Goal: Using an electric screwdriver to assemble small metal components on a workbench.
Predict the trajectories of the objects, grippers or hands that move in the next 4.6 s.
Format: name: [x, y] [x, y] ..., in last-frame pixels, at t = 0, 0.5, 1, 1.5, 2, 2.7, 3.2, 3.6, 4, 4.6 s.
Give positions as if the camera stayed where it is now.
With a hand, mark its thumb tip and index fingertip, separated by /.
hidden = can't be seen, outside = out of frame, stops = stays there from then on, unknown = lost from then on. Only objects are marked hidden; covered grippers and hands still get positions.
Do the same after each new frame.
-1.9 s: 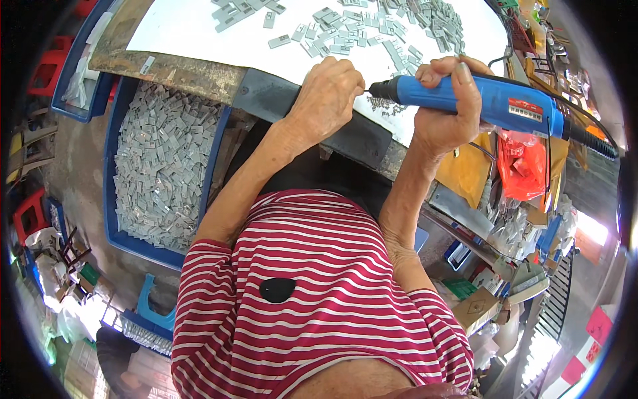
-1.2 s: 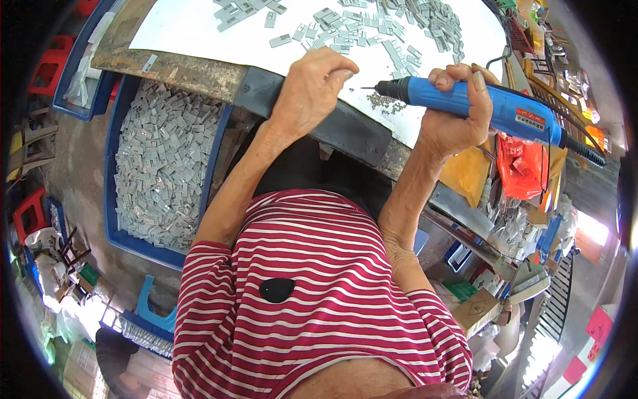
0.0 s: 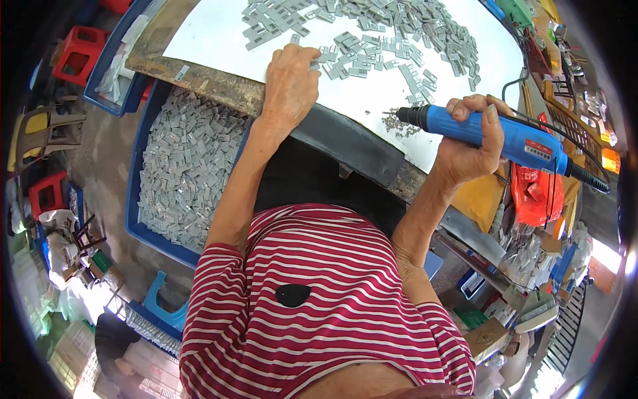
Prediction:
blue electric screwdriver: [493, 134] [494, 137] [490, 129] [483, 112] [461, 88] [452, 80] [447, 80] [434, 69] [439, 78] [445, 104]
small grey metal plate: hidden [349, 81] [345, 90] [358, 101] [360, 102] [361, 103] [362, 104] [362, 105] [362, 104] hidden
left hand: [312, 72]/[315, 55] [345, 85]/[349, 72] [342, 94]/[343, 81] [354, 105]/[354, 96] stops
right hand: [489, 113]/[496, 99] [488, 114]/[493, 99] [481, 106]/[489, 91] [464, 81]/[464, 69] [426, 57]/[434, 48] [413, 52]/[426, 43] [401, 56]/[410, 48] [382, 53]/[389, 47] [384, 67]/[395, 49] [388, 97]/[415, 66]

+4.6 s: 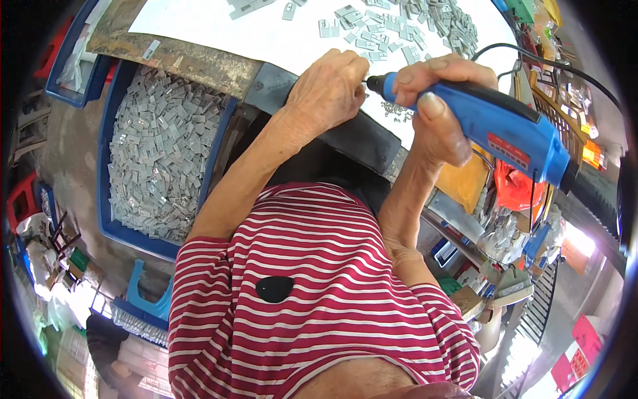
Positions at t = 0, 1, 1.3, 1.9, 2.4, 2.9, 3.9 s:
blue electric screwdriver: [475, 115] [499, 128] [503, 130] [505, 140] [504, 134] [501, 130] [509, 135]
small grey metal plate: hidden [341, 74] [292, 53] [281, 45] stops
left hand: [354, 86]/[356, 77] [339, 76]/[338, 66] [297, 54]/[298, 44] [378, 94]/[380, 80] [376, 92]/[376, 83] [371, 92]/[375, 84] [359, 71]/[363, 59]
right hand: [415, 94]/[448, 66] [479, 99]/[490, 88] [488, 99]/[496, 89] [499, 117]/[505, 96] [499, 114]/[502, 93] [497, 111]/[499, 89] [511, 119]/[514, 102]

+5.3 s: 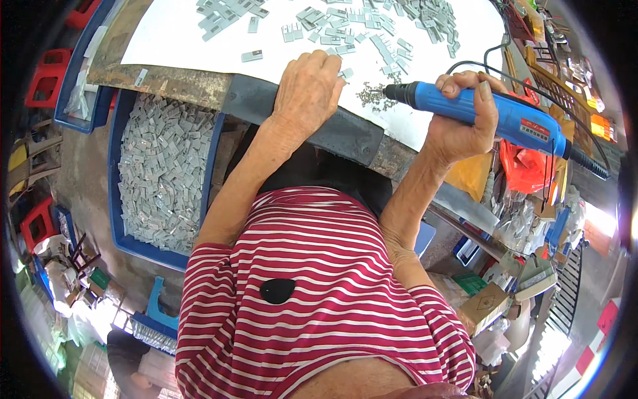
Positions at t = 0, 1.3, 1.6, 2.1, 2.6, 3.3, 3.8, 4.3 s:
blue electric screwdriver: [492, 113] [487, 96] [478, 85] [469, 71] [459, 62] [449, 56] [439, 49] [430, 46]
right hand: [483, 91]/[486, 74] [478, 72]/[478, 54] [465, 57]/[463, 41] [446, 41]/[448, 31] [431, 31]/[433, 25] [416, 25]/[418, 21] [383, 27]/[399, 19] [367, 31]/[378, 20]

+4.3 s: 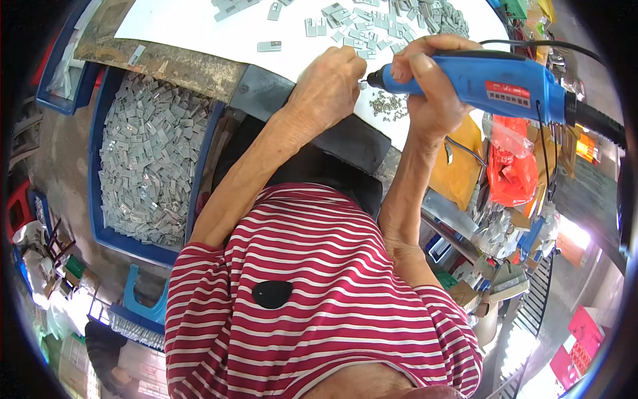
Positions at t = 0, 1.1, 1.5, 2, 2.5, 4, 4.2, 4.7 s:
blue electric screwdriver: [469, 83] [496, 139] [485, 129] [490, 131] stops
small grey metal plate: [362, 85] [345, 74] [338, 70] [330, 48] [319, 54] [303, 59] stops
left hand: [353, 82]/[356, 75] [355, 75]/[358, 67] [348, 70]/[354, 64] [330, 51]/[334, 41] [317, 54]/[327, 47] [363, 94]/[364, 85] [362, 95]/[365, 87] [362, 98]/[364, 91]
right hand: [411, 51]/[424, 43] [479, 111]/[497, 91] [464, 100]/[473, 81] [472, 103]/[481, 86] [483, 108]/[487, 89] [492, 117]/[496, 98] [490, 114]/[492, 95] [487, 111]/[490, 93]

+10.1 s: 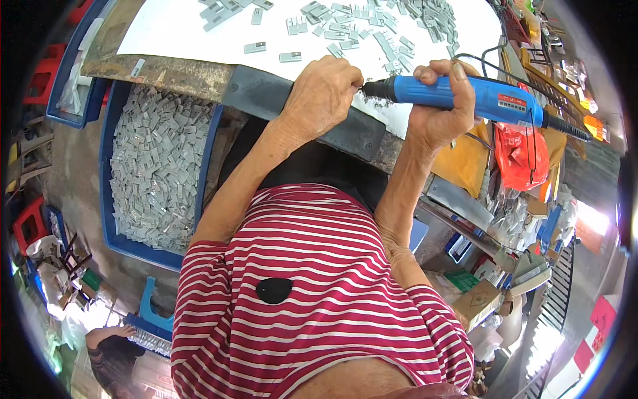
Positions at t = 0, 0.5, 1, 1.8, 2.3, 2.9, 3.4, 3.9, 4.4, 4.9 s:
blue electric screwdriver: [471, 98] [470, 97] [470, 97] [476, 100] [473, 97] [482, 106] [484, 107] [485, 109] [486, 112] [492, 118]
left hand: [352, 88]/[354, 83] [351, 88]/[354, 83] [352, 87]/[354, 83] [344, 75]/[351, 67] [342, 76]/[350, 68] [354, 91]/[355, 78] [353, 90]/[351, 81] [355, 90]/[354, 83] [356, 95]/[357, 84] [330, 48]/[337, 39]
right hand: [457, 71]/[460, 62] [457, 68]/[459, 61] [456, 70]/[457, 60] [464, 72]/[467, 63] [460, 69]/[460, 60] [476, 79]/[478, 71] unknown

